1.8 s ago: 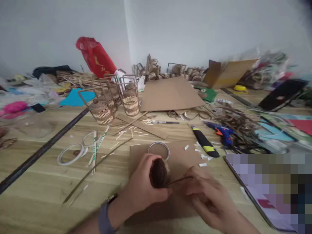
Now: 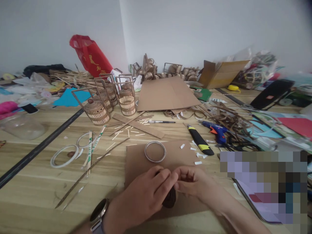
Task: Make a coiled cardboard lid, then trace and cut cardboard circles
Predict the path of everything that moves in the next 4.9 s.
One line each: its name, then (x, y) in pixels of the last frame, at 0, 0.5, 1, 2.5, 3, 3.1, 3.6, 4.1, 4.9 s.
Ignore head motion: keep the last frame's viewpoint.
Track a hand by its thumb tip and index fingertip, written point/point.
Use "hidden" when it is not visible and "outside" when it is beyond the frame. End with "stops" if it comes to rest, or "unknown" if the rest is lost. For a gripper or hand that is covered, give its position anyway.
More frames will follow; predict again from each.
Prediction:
coiled cardboard disc: (169, 196) (173, 195) (170, 173) hidden (180, 189) (181, 187) (202, 139) (183, 152) (177, 158)
open stick basket with cardboard handle: (127, 105) (127, 105) (128, 103) (174, 195) (173, 198) (173, 199) (155, 124) (133, 102) (129, 103)
left hand: (160, 195)/(177, 176) (165, 195)/(178, 174) (129, 85)/(127, 82) (195, 165)/(196, 165) (194, 173)/(197, 171) (191, 167)/(194, 168) (155, 86)/(160, 86) (136, 82)/(132, 79) (130, 88)/(126, 84)
right hand: (169, 185)/(173, 185) (168, 179)/(174, 189) (178, 163)/(177, 172) unknown

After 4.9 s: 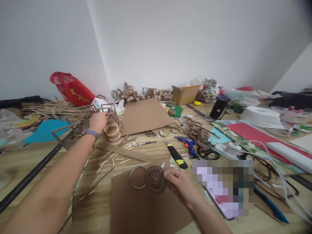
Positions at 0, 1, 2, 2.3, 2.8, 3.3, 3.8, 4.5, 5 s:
coiled cardboard disc: (156, 179) (154, 184) (97, 189) (98, 187) (139, 214) (151, 223) outside (146, 193) (148, 196)
long narrow cardboard strip: (93, 188) (93, 188) (105, 169) (103, 168) (104, 202) (123, 199) (160, 145) (180, 147) (162, 165)
left hand: (111, 118)/(108, 115) (155, 193)/(153, 170) (104, 189)/(102, 184) (106, 187)/(103, 182) outside/(137, 188) outside/(156, 198) outside (157, 201)/(151, 182) (159, 206)/(154, 185)
right hand: (163, 171)/(165, 181) (158, 180)/(164, 189) (159, 177)/(167, 190) (158, 180)/(167, 192) (159, 188)/(153, 177) (163, 182)/(158, 180) (162, 173)/(162, 175) (167, 175)/(168, 174) (165, 183)/(169, 182)

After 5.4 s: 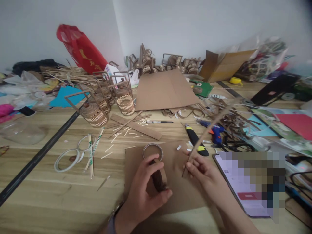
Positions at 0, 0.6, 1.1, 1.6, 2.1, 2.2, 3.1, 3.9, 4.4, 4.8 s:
coiled cardboard disc: (158, 177) (153, 189) (161, 205) (159, 192) (165, 198) (166, 201) (159, 185) (161, 186) (161, 188) (164, 190)
long narrow cardboard strip: (207, 132) (166, 138) (172, 149) stops
thin white tape roll: (153, 153) (153, 153) (155, 166) (146, 160) (151, 162) (152, 163) (141, 159) stops
small white piece of tape: hidden hidden hidden hidden hidden hidden (175, 176) (173, 190) (172, 192) (173, 197)
left hand: (168, 190)/(162, 164) (157, 210)/(157, 172) outside/(166, 188) (161, 213)/(157, 176) (168, 221)/(166, 179) (168, 228)/(166, 183) (168, 204)/(158, 167) (174, 206)/(160, 166) (171, 204)/(164, 170) (171, 210)/(167, 176)
right hand: (184, 162)/(181, 156) (159, 163)/(151, 159) (170, 168)/(168, 153) (179, 163)/(175, 154) (170, 178)/(159, 170) (171, 172)/(164, 172) (181, 176)/(177, 159) (175, 190)/(176, 172) (174, 190)/(179, 176) (178, 190)/(182, 180)

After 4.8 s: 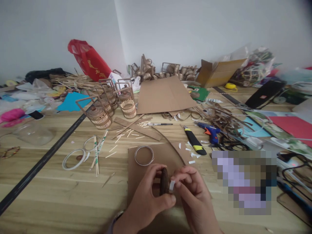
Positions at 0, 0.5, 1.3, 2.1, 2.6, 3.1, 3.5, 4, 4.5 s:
coiled cardboard disc: (165, 183) (168, 188) (170, 191) (170, 193) (169, 193) (170, 198) (169, 201) (171, 207) (163, 192)
small white piece of tape: (172, 186) (174, 196) (178, 200) (179, 203) (178, 202) (179, 206) (179, 214) (178, 206) (171, 194)
left hand: (171, 199)/(167, 170) (181, 213)/(172, 178) (189, 224)/(173, 177) (192, 224)/(174, 179) (188, 221)/(173, 179) (183, 233)/(173, 178) (175, 226)/(170, 176) outside/(179, 187) (177, 211)/(166, 175)
right hand: (177, 179)/(181, 172) (177, 191)/(183, 174) (184, 193)/(190, 186) (182, 192)/(189, 184) (181, 188)/(188, 180) (180, 198)/(183, 190) (181, 197)/(176, 190) (172, 220)/(171, 195) (180, 185)/(182, 185)

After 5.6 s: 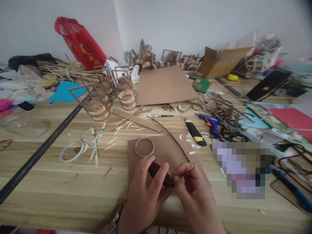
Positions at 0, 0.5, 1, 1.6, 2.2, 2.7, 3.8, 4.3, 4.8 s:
coiled cardboard disc: (161, 175) (162, 174) (162, 174) (159, 170) (159, 167) (159, 170) (168, 183) (161, 178) (162, 184)
long narrow cardboard strip: (173, 136) (173, 136) (173, 136) (173, 136) (173, 136) (173, 136) (173, 136) (173, 136) (192, 142)
small white piece of tape: hidden hidden hidden hidden hidden (173, 177) hidden (198, 187) (198, 187)
left hand: (166, 179)/(166, 165) (165, 179)/(167, 164) (164, 178)/(168, 165) (158, 173)/(167, 164) (157, 172)/(170, 164) (157, 180)/(163, 158) (180, 201)/(173, 168) (166, 192)/(166, 166) (160, 186)/(168, 178)
right hand: (175, 173)/(177, 174) (175, 171)/(176, 172) (175, 173)/(178, 174) (175, 173)/(178, 170) (170, 168)/(178, 168) (173, 175)/(179, 168) (179, 186)/(182, 198) (197, 161)/(189, 161) (180, 166)/(169, 168)

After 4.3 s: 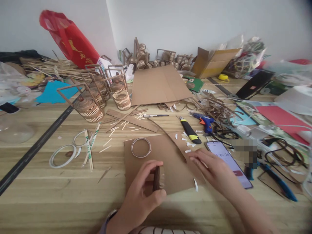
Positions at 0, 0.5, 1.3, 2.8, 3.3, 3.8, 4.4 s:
coiled cardboard disc: (159, 179) (159, 185) (153, 195) (152, 204) (156, 204) (159, 207) (158, 197)
long narrow cardboard strip: (169, 136) (188, 142) (195, 172) (185, 176) (187, 180) (182, 175) (181, 173)
left hand: (164, 192)/(163, 167) (157, 187)/(166, 178) (155, 195)/(161, 202) (169, 233)/(164, 187) outside/(167, 180) outside/(167, 174) outside/(167, 174)
right hand: (193, 160)/(185, 160) (177, 165)/(166, 168) (164, 189)/(156, 194) (169, 206)/(157, 208) (182, 216)/(164, 207) (184, 204)/(165, 195) (183, 206)/(163, 202)

